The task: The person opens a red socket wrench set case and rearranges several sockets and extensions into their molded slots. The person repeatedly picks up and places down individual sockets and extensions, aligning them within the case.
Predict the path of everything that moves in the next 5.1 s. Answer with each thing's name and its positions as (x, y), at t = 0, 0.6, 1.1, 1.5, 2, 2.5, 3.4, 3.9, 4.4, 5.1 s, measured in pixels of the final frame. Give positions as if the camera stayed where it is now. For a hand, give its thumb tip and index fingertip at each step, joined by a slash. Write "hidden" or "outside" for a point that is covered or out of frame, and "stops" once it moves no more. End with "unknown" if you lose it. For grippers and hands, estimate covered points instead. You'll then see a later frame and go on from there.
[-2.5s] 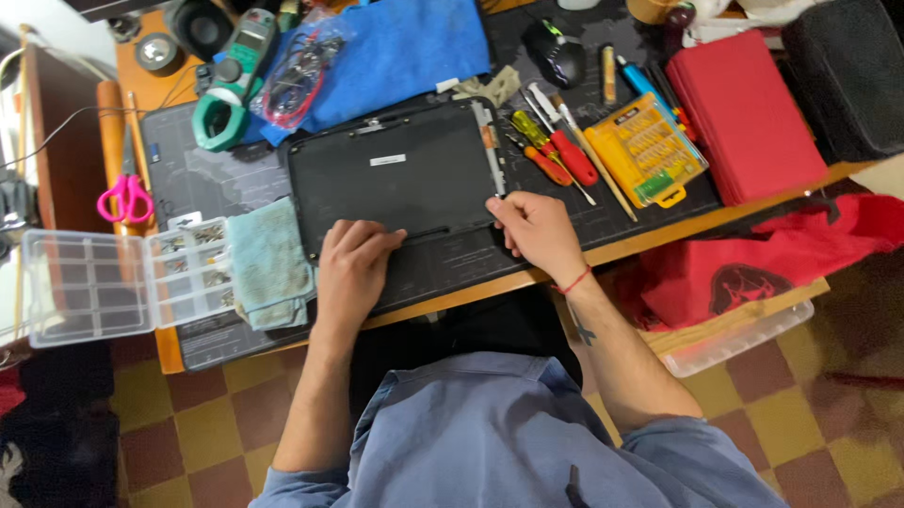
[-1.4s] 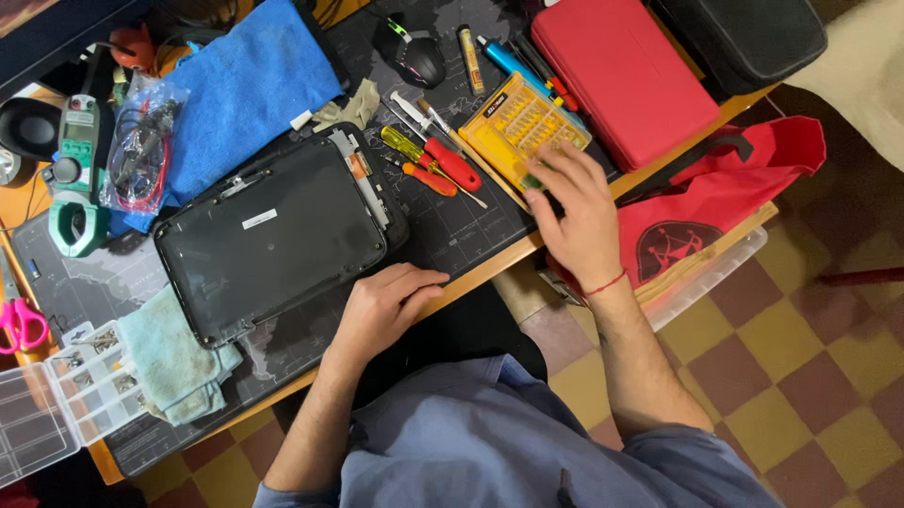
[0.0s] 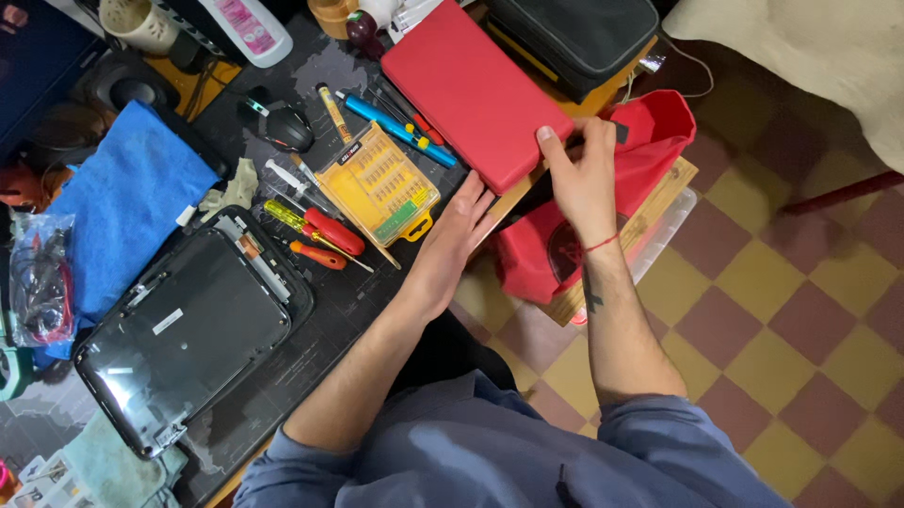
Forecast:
red socket set case: (476, 93) (478, 104) (489, 113) (310, 249) (158, 370) (122, 378) (146, 359) (152, 357) stops
left hand: (463, 197)/(472, 172) (449, 211)/(467, 183) (439, 238)/(463, 195) (163, 347)/(189, 289) (76, 453)/(71, 414) (46, 462)/(43, 425) (91, 416)/(103, 397) (109, 405)/(118, 391) (116, 404)/(113, 394) (198, 399)/(137, 373)
right hand: (545, 132)/(565, 128) (542, 127)/(544, 130) (582, 143)/(577, 134) (410, 210)/(410, 212) (196, 290)/(197, 260) (162, 312)/(168, 263) (182, 337)/(192, 252) (184, 352)/(191, 256) (196, 356)/(180, 269) (223, 365)/(172, 353)

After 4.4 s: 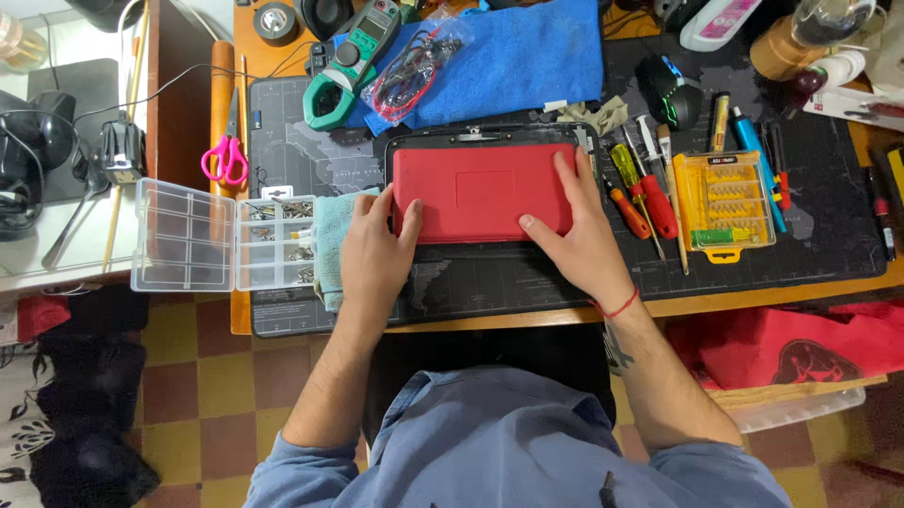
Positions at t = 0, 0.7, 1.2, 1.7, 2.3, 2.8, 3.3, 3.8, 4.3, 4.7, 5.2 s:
red socket set case: (484, 193) (484, 192) (485, 192) (481, 191) (480, 200) (479, 202) (479, 200) (484, 201) (483, 174) (479, 154) (482, 151)
left hand: (422, 205)/(401, 193) (468, 249)/(470, 196) (478, 243)/(472, 199) (467, 229)/(457, 198) (482, 252)/(494, 218) (485, 254)/(497, 228) (483, 249)/(495, 228) (487, 224)/(497, 206) (466, 256)/(462, 242) (463, 254)/(456, 252) (463, 257)/(461, 246)
right hand: (522, 220)/(565, 148) (514, 241)/(512, 204) (522, 231)/(526, 210) (508, 236)/(517, 192) (520, 229)/(517, 207) (518, 240)/(519, 203) (528, 243)/(522, 202) (560, 188)/(550, 162) (566, 117)/(565, 108) (561, 86)/(555, 78) (565, 95)/(556, 76)

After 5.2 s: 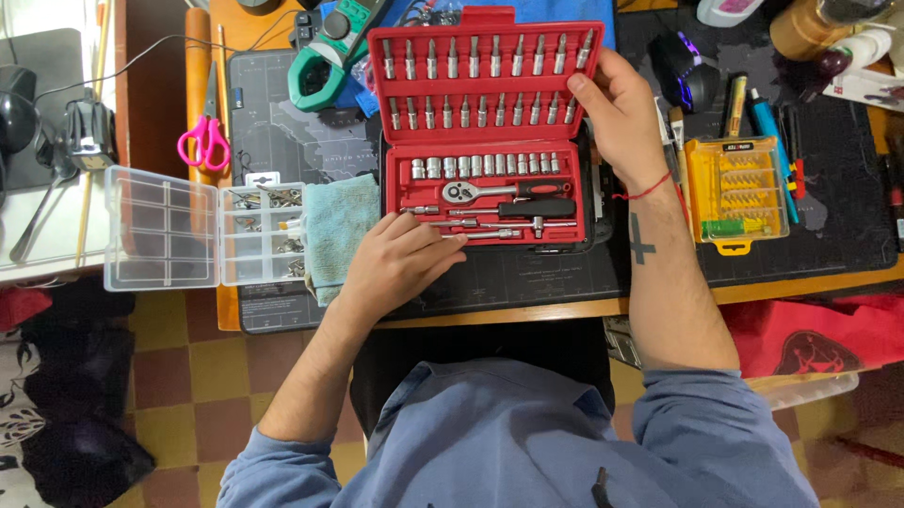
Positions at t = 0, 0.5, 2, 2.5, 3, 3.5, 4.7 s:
left hand: (465, 252)/(462, 241) (467, 251)/(464, 239) (553, 156)/(561, 159) (558, 158)/(563, 154) (504, 128)/(529, 122) (454, 212)/(447, 194) (379, 177)/(396, 154)
right hand: (576, 76)/(567, 55) (578, 79)/(570, 52) (573, 78)/(565, 57) (573, 76)/(565, 58) (575, 79)/(568, 52) (573, 82)/(575, 54) (569, 94)/(584, 57)

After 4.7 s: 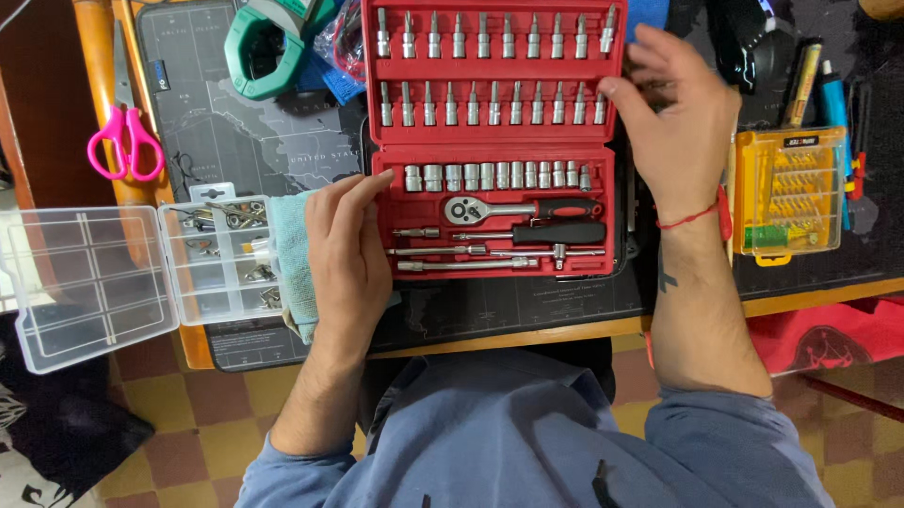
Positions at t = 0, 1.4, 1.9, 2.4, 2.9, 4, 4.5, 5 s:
black-handled socket driver: (537, 234) (670, 94) (644, 104) (582, 161) (646, 89) (528, 246) (537, 259) (548, 274)
left hand: (364, 206)/(385, 175) (369, 194)/(386, 177) (364, 196)/(376, 173) (341, 194)/(358, 176) (352, 236)/(366, 226) (386, 277)/(375, 268) (399, 280)/(390, 251) (395, 281)/(389, 258)
right hand: (608, 80)/(634, 30) (690, 87)/(685, 75) (654, 95)/(655, 87) (588, 152)/(591, 143) (654, 75)/(653, 81) (527, 238)/(535, 224) (398, 283)/(416, 280) (397, 287)/(417, 279)

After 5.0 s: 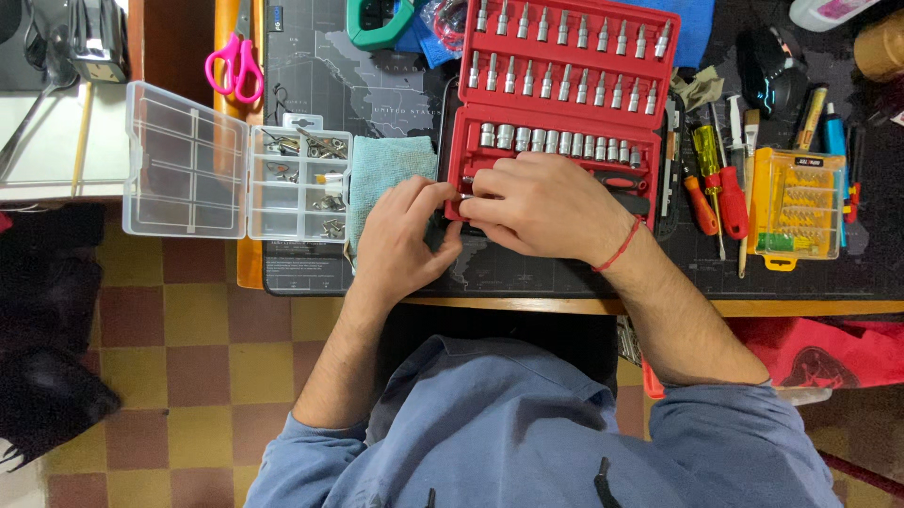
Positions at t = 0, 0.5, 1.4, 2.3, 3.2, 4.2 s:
flexible metal extension bar: (522, 213) (519, 213) (549, 227) (522, 202) (546, 212) (549, 253)
left hand: (454, 224)/(458, 197) (453, 223)/(457, 198) (528, 237)/(550, 231) (468, 194)/(475, 195) (490, 202)/(493, 202) (526, 256)/(512, 242)
right hand: (469, 215)/(485, 213) (491, 225)/(487, 211) (535, 246)/(539, 205) (571, 214)/(559, 206) (596, 223)/(608, 211) (598, 268)/(594, 262)

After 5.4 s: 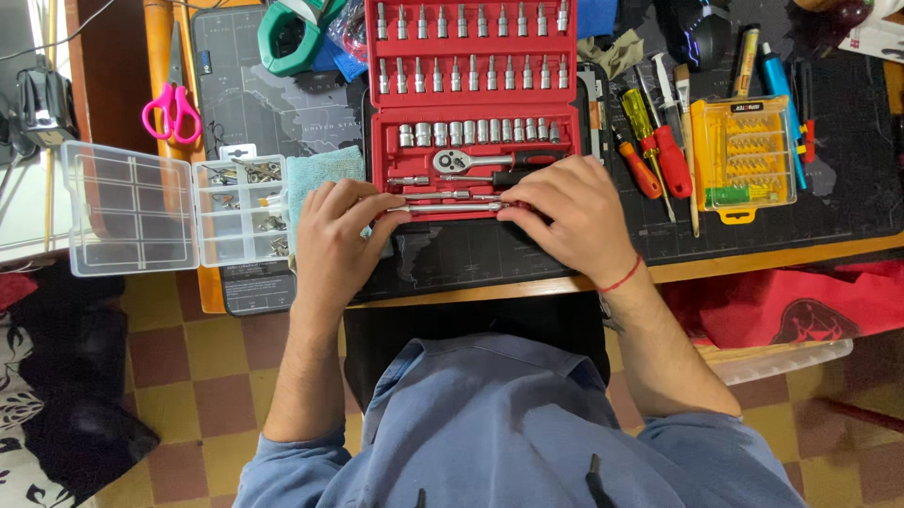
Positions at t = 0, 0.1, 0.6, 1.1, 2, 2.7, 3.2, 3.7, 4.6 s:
left hand: (408, 211)/(399, 203) (410, 214)/(400, 203) (415, 191)/(414, 188) (424, 184)/(410, 149) (386, 163)/(390, 150) (392, 163)/(397, 156) (394, 165)/(398, 158) (397, 166)/(398, 157) (402, 170)/(401, 159)
right hand: (503, 203)/(505, 194) (523, 194)/(526, 188) (588, 141)/(584, 139) (511, 180)/(518, 168) (594, 102)/(558, 126) (551, 131)/(556, 132) (555, 131)/(560, 134) (576, 72)/(575, 71) (556, 16)/(554, 9)

